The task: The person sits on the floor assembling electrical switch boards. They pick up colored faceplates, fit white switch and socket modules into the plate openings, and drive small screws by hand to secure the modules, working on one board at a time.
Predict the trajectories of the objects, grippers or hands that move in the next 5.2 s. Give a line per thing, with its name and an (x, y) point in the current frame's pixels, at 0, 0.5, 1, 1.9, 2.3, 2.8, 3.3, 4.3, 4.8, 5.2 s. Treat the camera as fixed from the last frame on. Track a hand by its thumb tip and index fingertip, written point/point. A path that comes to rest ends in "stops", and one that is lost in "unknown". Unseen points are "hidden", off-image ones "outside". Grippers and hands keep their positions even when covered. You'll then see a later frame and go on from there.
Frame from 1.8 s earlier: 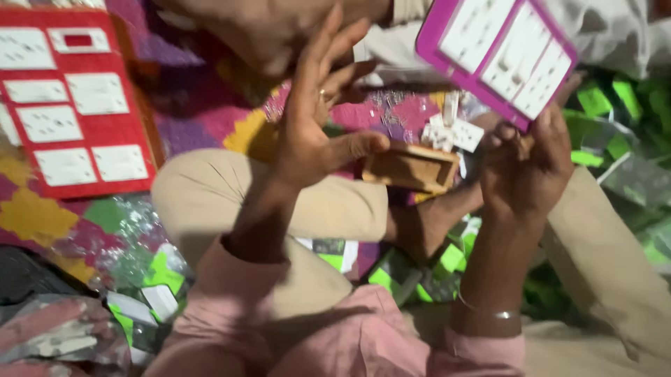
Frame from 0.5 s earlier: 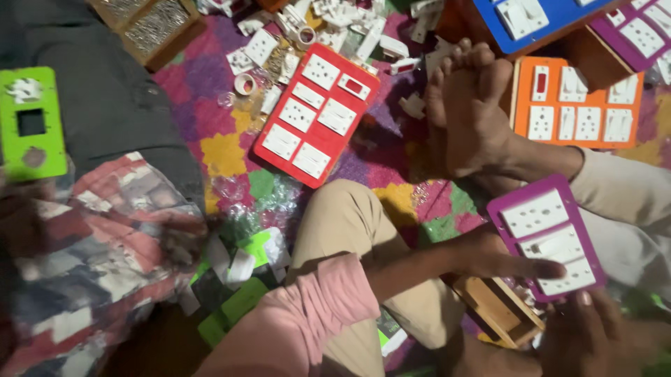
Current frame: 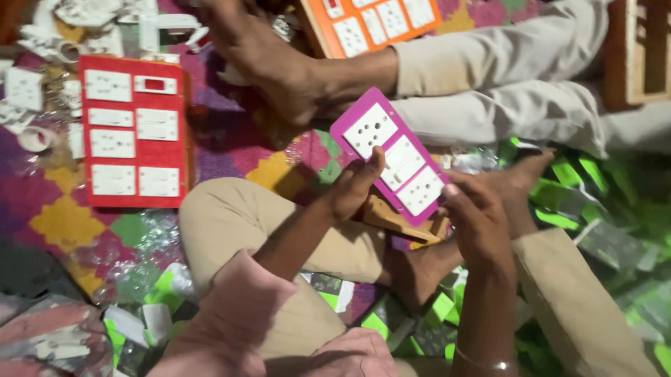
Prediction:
purple faceplate with white switches: (390, 155) (424, 211) (395, 219) (404, 221) (415, 220) (402, 223) (411, 208) outside outside outside
wooden switch box: (404, 221) (404, 221) (407, 215) (413, 202) (426, 199) (414, 206) (416, 181) outside outside outside
left hand: (385, 142)/(403, 134) (384, 237)/(375, 183) (348, 232)/(360, 184) (366, 228)/(361, 173) (370, 231)/(372, 166) (347, 221)/(357, 174) (363, 250)/(371, 149) outside unknown
right hand: (452, 190)/(441, 175) (464, 205)/(458, 200) (427, 203)/(429, 196) (425, 219)/(460, 202) (433, 211)/(482, 203) (415, 202)/(475, 220) (425, 246)/(462, 188) (508, 183)/(535, 130) (465, 181)/(473, 140) (475, 185)/(478, 155)

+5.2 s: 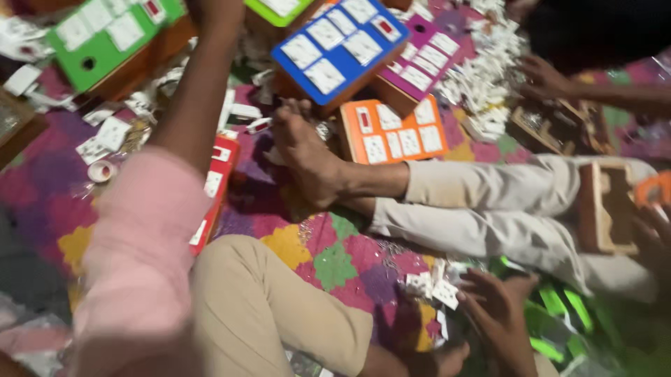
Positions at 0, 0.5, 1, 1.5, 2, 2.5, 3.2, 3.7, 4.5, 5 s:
right hand: (460, 297)/(466, 269) (492, 326)/(493, 289) outside/(657, 323) outside/(509, 341) outside/(494, 327) (510, 345)/(498, 308) (510, 323)/(497, 294) (510, 321)/(498, 293) (516, 324)/(502, 294) (528, 335)/(512, 299)

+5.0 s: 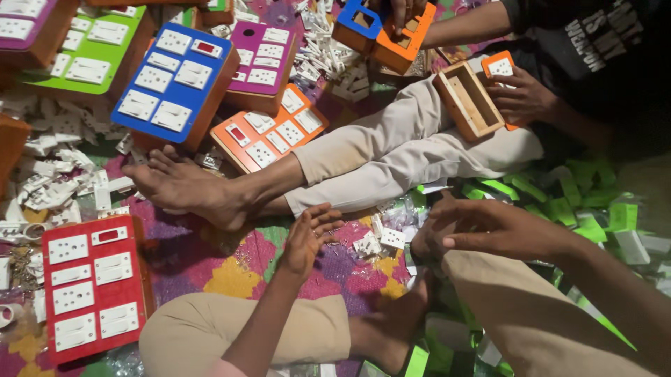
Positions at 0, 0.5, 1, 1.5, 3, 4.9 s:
wooden box with blue faceplate: (360, 21) (360, 21) (360, 21) (425, 83) (380, 302) (389, 294)
orange three-slot faceplate: (407, 29) (407, 29) (407, 29) (474, 100) (403, 270) (407, 270)
wooden switch box: (396, 54) (396, 54) (396, 54) (466, 143) (399, 279) (402, 276)
left hand: (308, 206)/(333, 199) (295, 214)/(321, 203) (302, 216)/(321, 204) (413, 110)/(388, 97) (410, 318)/(413, 326) (363, 62)/(353, 69)
right hand: (448, 242)/(428, 219) (443, 242)/(423, 218) (459, 211)/(453, 192) (498, 120)/(485, 120) (414, 277)/(416, 266) unknown

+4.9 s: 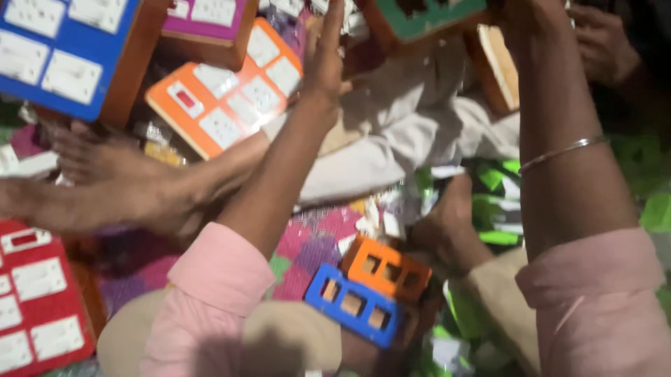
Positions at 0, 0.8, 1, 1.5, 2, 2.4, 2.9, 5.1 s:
pair of boxes with orange and green faceplates: hidden (458, 126) (504, 154) (581, 195) (571, 176) (610, 176) (444, 182) (225, 150)
left hand: outside (418, 109)/(415, 100) (476, 147)/(466, 132) (599, 161)/(557, 157) (612, 140)/(531, 145) (521, 272)/(508, 224) (336, 195)/(325, 177) (331, 221)/(321, 195)

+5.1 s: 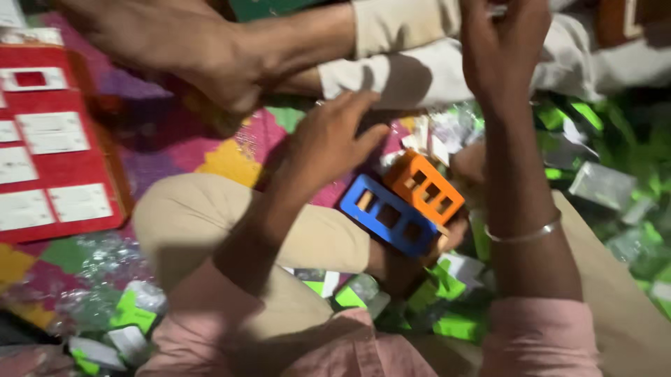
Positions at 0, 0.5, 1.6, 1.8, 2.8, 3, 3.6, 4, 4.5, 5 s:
orange three-slot faceplate: (428, 190) (426, 188) (451, 171) (428, 171) (421, 103) (424, 154) (424, 188) (438, 181) (465, 196) (421, 166)
wooden switch box: (417, 188) (412, 182) (431, 178) (412, 178) (413, 106) (415, 156) (414, 192) stops
white socket module: hidden hidden hidden hidden (478, 160) (516, 169) (489, 172) (534, 178) (559, 188) (544, 173)
left hand: (383, 129)/(373, 97) (386, 133)/(376, 100) (401, 141)/(410, 130) (388, 154)/(388, 109) (360, 110)/(350, 69) (387, 146)/(387, 110) (403, 163)/(406, 141) (400, 174)/(411, 170) (406, 189)/(414, 186) (376, 141)/(376, 128)

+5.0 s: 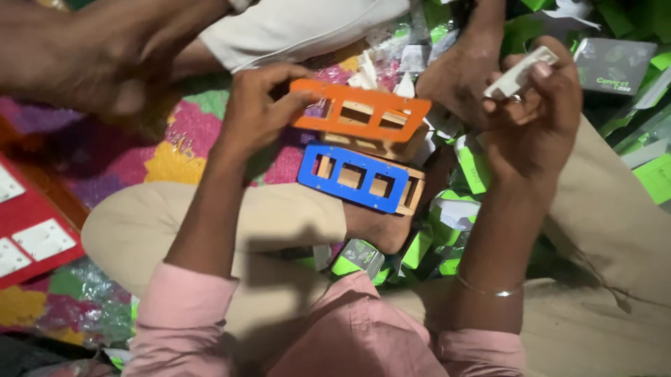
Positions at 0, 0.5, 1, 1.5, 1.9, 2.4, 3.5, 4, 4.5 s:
orange three-slot faceplate: (359, 111) (371, 136) (361, 125) (373, 130) (400, 132) (403, 108) (382, 148) (394, 137) (389, 136)
white socket module: (520, 73) (490, 88) (474, 88) (411, 114) (373, 126) (386, 130) (372, 150) (364, 141) (355, 139)
left hand: (314, 96)/(312, 82) (337, 135)/(337, 121) (321, 118)/(323, 113) (332, 106)/(342, 107) (347, 113)/(361, 111) (337, 105)/(351, 98) (371, 148)/(378, 119) (362, 137)/(369, 117) (355, 136)/(363, 110)
right hand: (546, 72)/(544, 50) (509, 82)/(506, 64) (489, 81)/(484, 60) (425, 118)/(425, 112) (403, 144)/(396, 131) (408, 153)/(409, 126) (385, 134)/(387, 118) (367, 166)/(381, 119) (354, 166)/(372, 121)

